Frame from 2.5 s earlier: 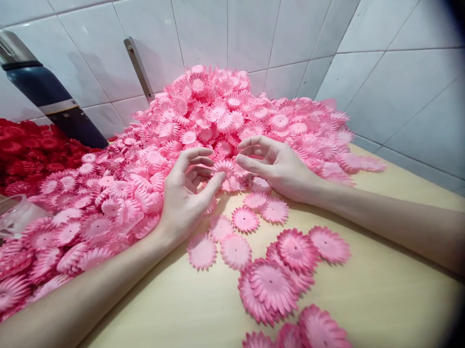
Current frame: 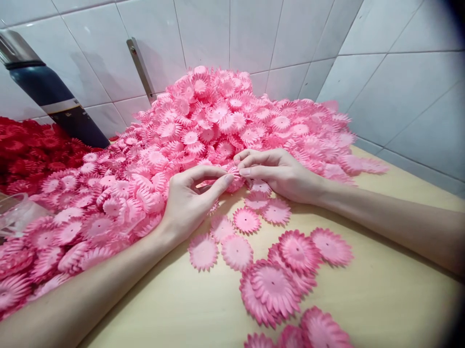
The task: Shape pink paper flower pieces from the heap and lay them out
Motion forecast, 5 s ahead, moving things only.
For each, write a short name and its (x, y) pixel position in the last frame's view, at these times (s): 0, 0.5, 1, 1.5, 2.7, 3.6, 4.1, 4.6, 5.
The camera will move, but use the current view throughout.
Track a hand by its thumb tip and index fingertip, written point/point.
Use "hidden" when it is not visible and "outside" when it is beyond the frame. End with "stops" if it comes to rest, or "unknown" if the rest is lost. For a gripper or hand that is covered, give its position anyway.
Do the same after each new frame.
left hand: (235, 179)/(236, 177) (236, 181)/(237, 180) (237, 182)/(236, 181) (239, 184)/(237, 185) (236, 184)/(239, 190) (239, 186)/(239, 188) stops
right hand: (240, 175)/(240, 180) (240, 179)/(239, 181) (240, 180)/(238, 181) (238, 183)/(236, 184) (240, 184)/(237, 186) (240, 186)/(237, 186) (241, 187)/(236, 185) (239, 188)/(235, 188) (239, 184)/(235, 187)

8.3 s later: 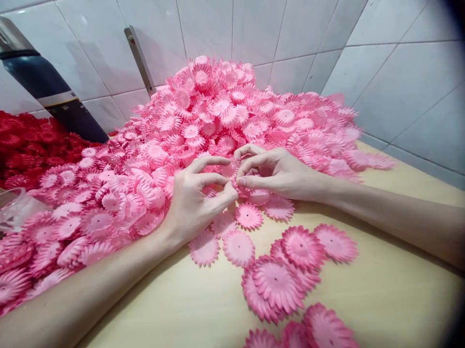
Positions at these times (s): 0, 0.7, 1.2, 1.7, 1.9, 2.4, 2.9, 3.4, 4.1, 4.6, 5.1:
light pink paper flower piece: (233, 174) (241, 152) hidden hidden hidden hidden hidden hidden hidden hidden hidden
small pink paper flower with darker edge: (249, 216) (249, 216) (249, 216) (243, 193) (230, 180) (239, 172) (236, 167) (238, 168) (239, 171) (236, 172) (236, 177)
left hand: (233, 186)/(239, 192) (200, 157)/(207, 163) (239, 186)/(244, 159) (237, 184)/(232, 164) (227, 169)/(212, 159) (244, 186)/(244, 162) (242, 183)/(242, 158) (244, 183)/(240, 161) (238, 171)/(226, 154) (239, 169)/(237, 157) (242, 173)/(244, 174)
right hand: (238, 185)/(237, 186) (246, 150)/(255, 158) (242, 157)/(242, 152) (243, 161)/(243, 160) (239, 186)/(235, 172) (240, 174)/(239, 162) (242, 175)/(239, 172) (242, 174)/(237, 173) (241, 169)/(239, 170) (245, 170)/(239, 169) (242, 182)/(239, 184)

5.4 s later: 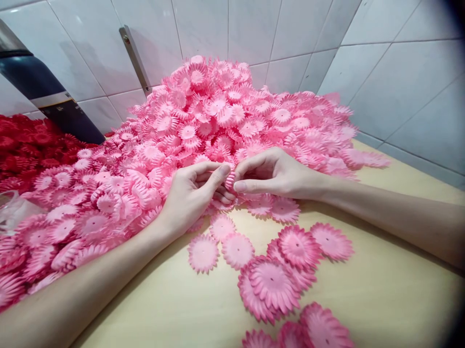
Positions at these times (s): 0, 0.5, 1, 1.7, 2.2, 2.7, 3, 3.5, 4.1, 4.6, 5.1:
left hand: (238, 170)/(237, 174) (240, 173)/(238, 174) (241, 171)/(237, 177) (243, 175)/(233, 172) (240, 172)/(238, 176) (240, 172)/(239, 176) (240, 174)/(237, 175) (240, 176)/(236, 184) (240, 177)/(234, 184) (244, 182)/(234, 183) (231, 180)/(230, 184)
right hand: (236, 193)/(233, 194) (237, 186)/(235, 187) (238, 191)/(231, 191) (235, 180)/(236, 186) (239, 176)/(238, 182) (238, 181)/(236, 182) (237, 178)/(240, 182) (237, 185)/(235, 181) (236, 186)/(234, 187) (234, 184)/(239, 184) (234, 185)/(238, 184)

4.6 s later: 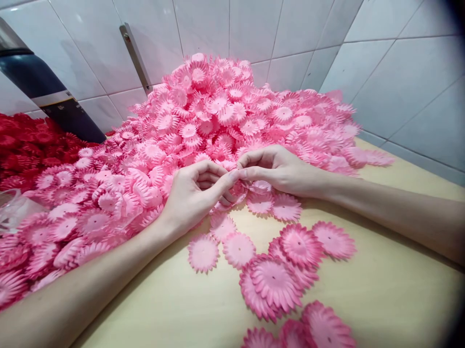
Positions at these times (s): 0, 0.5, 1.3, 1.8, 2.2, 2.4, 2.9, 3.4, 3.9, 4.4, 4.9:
small pink paper flower with darker edge: (233, 175) (231, 174) (229, 174) (232, 180) (229, 172) (229, 170) (234, 172) (230, 171) (235, 167) (228, 166) (231, 166)
left hand: (246, 180)/(235, 181) (232, 178)/(231, 182) (222, 174)/(218, 182) (237, 183)/(236, 185) (224, 176)/(226, 184) (226, 178)/(225, 185) (245, 190)/(239, 179) (237, 183)/(237, 170) (236, 183)/(247, 178) (232, 169)/(228, 159) (236, 169)/(238, 159)
right hand: (236, 182)/(241, 182) (235, 183)/(239, 182) (244, 169)/(252, 176) (235, 186)/(238, 180) (235, 176)/(242, 177) (235, 177)/(245, 175) (239, 179)/(239, 170) (236, 188)/(241, 173) (241, 170)/(249, 164) (233, 175)/(239, 168) (234, 173)/(232, 173)

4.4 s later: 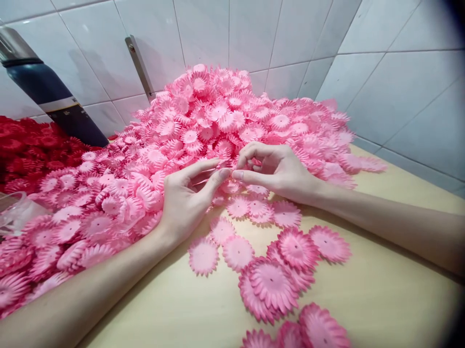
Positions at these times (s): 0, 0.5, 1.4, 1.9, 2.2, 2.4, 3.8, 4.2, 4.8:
small pink paper flower with darker edge: (228, 171) (231, 172) (231, 180) (231, 179) (233, 177) (233, 177) (234, 183) stops
left hand: (232, 175)/(228, 164) (236, 175)/(237, 165) (237, 178)/(237, 172) (238, 179)/(240, 173) (238, 178)/(237, 171) (238, 179)/(237, 170) (244, 185)/(232, 182) (237, 178)/(234, 187) (236, 186)/(242, 189)
right hand: (233, 180)/(238, 173) (234, 178)/(232, 178) (235, 192)/(234, 190) (236, 187)/(236, 185) (237, 182)/(234, 182) (237, 182)/(234, 181) (238, 184)/(238, 186) (238, 184)/(238, 186) (234, 188)/(240, 188)

